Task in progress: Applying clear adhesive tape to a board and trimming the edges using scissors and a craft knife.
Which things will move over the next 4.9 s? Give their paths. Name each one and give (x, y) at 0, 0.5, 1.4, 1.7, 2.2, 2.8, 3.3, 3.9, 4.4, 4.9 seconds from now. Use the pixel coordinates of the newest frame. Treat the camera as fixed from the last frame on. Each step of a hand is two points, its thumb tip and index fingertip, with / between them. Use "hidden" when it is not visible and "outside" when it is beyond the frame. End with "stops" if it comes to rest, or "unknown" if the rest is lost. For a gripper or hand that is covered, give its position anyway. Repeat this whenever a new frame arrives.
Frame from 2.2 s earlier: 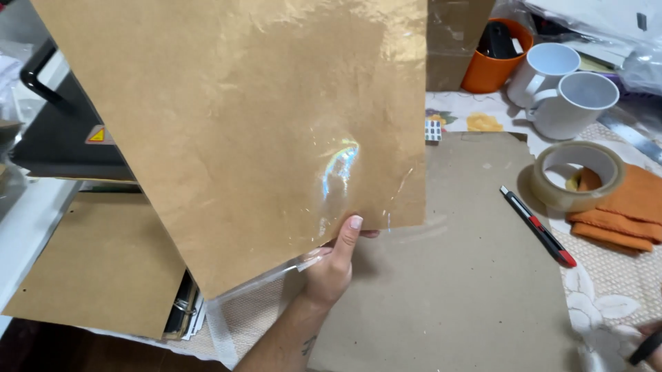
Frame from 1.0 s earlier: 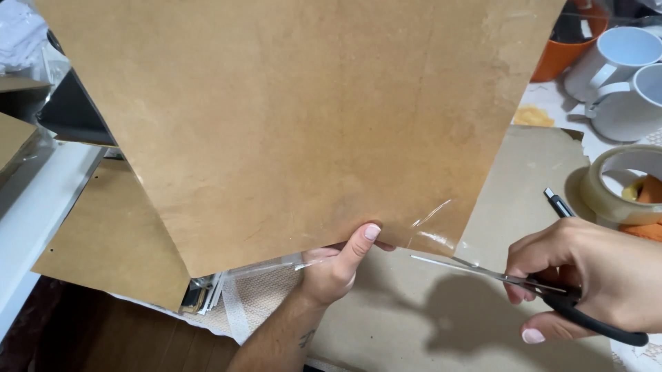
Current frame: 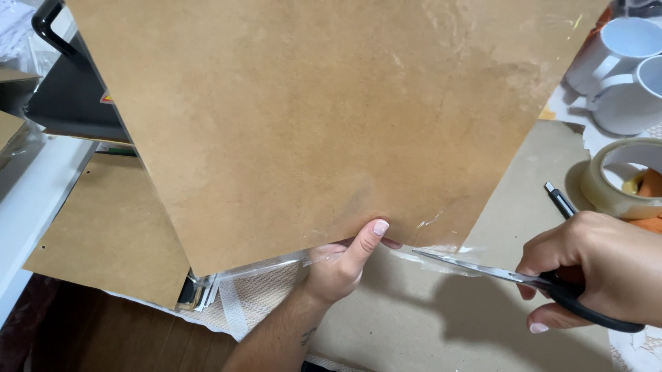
tape-covered brown kraft sheet: (316, 116) (275, 117) (274, 127) (279, 117) (285, 124) (285, 127) (284, 124) (306, 122) (294, 117) (292, 89)
black-handled scissors: (530, 281) (483, 271) (482, 259) (479, 262) (494, 252) (481, 262) (481, 262) (481, 262) (477, 257) (506, 276)
small clear tape scrap: hidden hidden hidden (480, 213) (511, 210) (480, 218) (480, 220) (539, 247) stops
left hand: (382, 226)/(392, 242) (365, 211)/(377, 212) (362, 203)/(368, 207) (365, 200)/(369, 212) (370, 204)/(381, 219) (366, 208)/(363, 186) (367, 207)/(360, 183) (379, 207)/(393, 231) (379, 219)/(393, 235) (379, 230)/(397, 251)
right hand: (527, 330)/(534, 299) (506, 300)/(475, 260) (477, 260)/(469, 251) (484, 224)/(476, 226) (507, 200)/(500, 188) (478, 213)/(479, 212) (479, 248)/(486, 223) (533, 238)/(532, 229) (462, 295)/(476, 256) (515, 307)/(512, 283)

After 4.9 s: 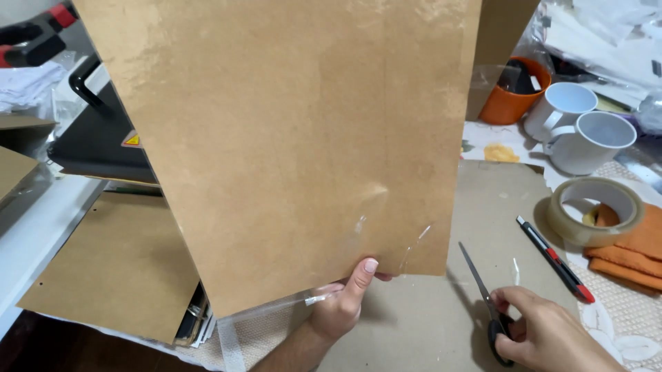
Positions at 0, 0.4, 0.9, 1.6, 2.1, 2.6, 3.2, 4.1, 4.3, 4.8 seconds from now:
tape-covered brown kraft sheet: (295, 139) (289, 135) (281, 167) (284, 170) (288, 172) (288, 169) (291, 160) (289, 158) (300, 158) (295, 158)
black-handled scissors: (491, 308) (463, 320) (449, 316) (450, 317) (453, 311) (449, 307) (448, 306) (448, 300) (451, 308) (442, 319)
right hand: (503, 340)/(499, 316) (442, 347)/(443, 322) (418, 335)/(434, 319) (418, 337)/(432, 314) (419, 330)/(434, 314) (414, 329)/(436, 317) (414, 330)/(436, 319) (411, 327)/(436, 320) (416, 335)/(435, 319) (413, 314)/(421, 301)

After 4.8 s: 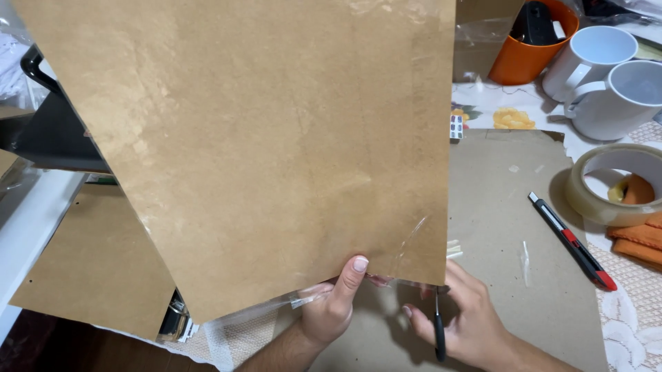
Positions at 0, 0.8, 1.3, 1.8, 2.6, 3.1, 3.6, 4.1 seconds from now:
tape-covered brown kraft sheet: (264, 139) (302, 140) (303, 143) (301, 140) (295, 138) (314, 141) (326, 143) (325, 140)
black-handled scissors: (439, 315) (462, 303) (468, 288) (468, 282) (469, 279) (478, 279) (492, 269) (491, 268)
left hand: (363, 259)/(383, 284) (380, 271)/(398, 295) (384, 276)/(401, 299) (385, 278)/(402, 297) (386, 278)/(402, 301) (388, 281)/(405, 307) (398, 289)/(411, 318) (398, 287)/(411, 316)
right hand: (408, 307)/(417, 293) (425, 302)/(429, 286) (439, 295)/(450, 291) (442, 297)/(453, 295) (440, 293)/(446, 288) (431, 292)/(448, 283) (444, 279)/(471, 287) (430, 288)/(467, 285)

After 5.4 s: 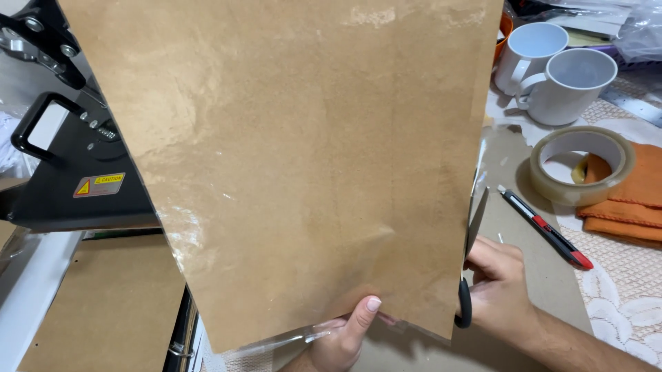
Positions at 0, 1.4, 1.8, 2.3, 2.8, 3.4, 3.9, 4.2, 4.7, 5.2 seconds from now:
tape-covered brown kraft sheet: (300, 160) (276, 143) (299, 176) (334, 246) (337, 257) (353, 247) (343, 229) (334, 218) (334, 230) (333, 238)
black-handled scissors: (467, 260) (447, 274) (444, 279) (425, 270) (427, 267) (437, 271) (440, 275) (463, 321) (505, 164) (333, 99)
left hand: (377, 299)/(391, 325) (362, 284)/(378, 303) (368, 307)/(386, 313) (354, 316)/(400, 299) (368, 178)/(379, 174) (400, 180)/(390, 184) (387, 165)/(379, 169) (377, 159)/(370, 163) (378, 173)/(373, 180) (373, 184)/(378, 187)
right hand: (426, 272)/(443, 269) (418, 285)/(417, 237) (418, 298)/(421, 269) (408, 291)/(407, 283) (415, 291)/(412, 289) (424, 292)/(426, 292) (430, 300)/(430, 303) (453, 353)/(460, 351) (456, 184)/(482, 172) (340, 137)/(344, 123)

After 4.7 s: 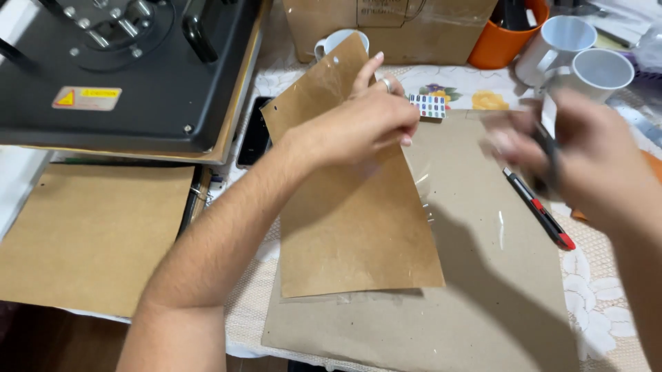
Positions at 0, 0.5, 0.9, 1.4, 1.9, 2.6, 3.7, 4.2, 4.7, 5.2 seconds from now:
tape-covered brown kraft sheet: (352, 186) (354, 192) (355, 106) (369, 54) (382, 2) (345, 6) (343, 72) (331, 78) (334, 79) (332, 74)
black-handled scissors: (546, 139) (386, 44) outside outside outside (516, 267) (501, 226) (507, 220) (500, 214) (498, 210)
left hand: (406, 135)/(402, 140) (401, 145)/(407, 148) (441, 118)/(536, 129) (243, 53)/(218, 7) (247, 11)/outside (227, 53)/(216, 34) (227, 124)/(217, 102) (224, 133)/(210, 117) stops
right hand: (493, 153)/(519, 146) (383, 88)/(392, 73) (419, 44)/(429, 17) unknown

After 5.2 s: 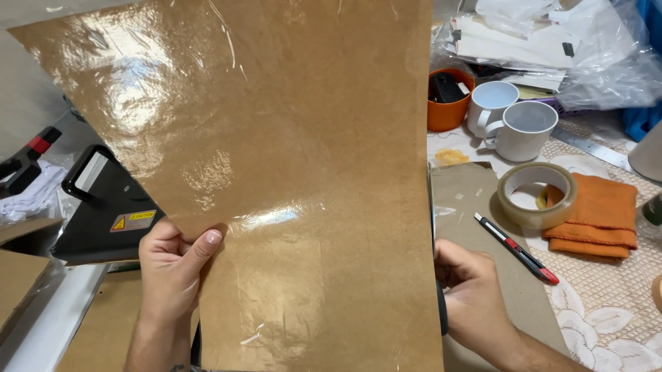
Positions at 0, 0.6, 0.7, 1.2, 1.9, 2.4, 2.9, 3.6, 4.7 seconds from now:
tape-covered brown kraft sheet: (292, 178) (293, 177) (293, 178) (294, 178) (293, 176) (321, 222) (354, 292) (384, 317) (384, 317)
black-handled scissors: (437, 260) (437, 260) (437, 260) (438, 256) (435, 254) (473, 235) (466, 279) (453, 321) (569, 318)
long clear tape offcut strip: hidden hidden hidden hidden (445, 203) (438, 224) (431, 244) (380, 289) (371, 239)
left hand: (217, 236)/(209, 224) (216, 233)/(208, 222) (216, 232)/(209, 223) (218, 232)/(209, 226) (218, 232)/(211, 221) (263, 261)/(259, 242) (347, 337)/(339, 347) (379, 282)/(376, 278) (352, 215)/(340, 223)
right hand: (396, 289)/(419, 285) (402, 284)/(429, 286) (400, 283)/(422, 283) (399, 279)/(419, 276) (403, 277)/(421, 279) (434, 248)/(458, 254) (480, 283)/(510, 299) (469, 313)/(485, 329) (590, 349)/(571, 313)

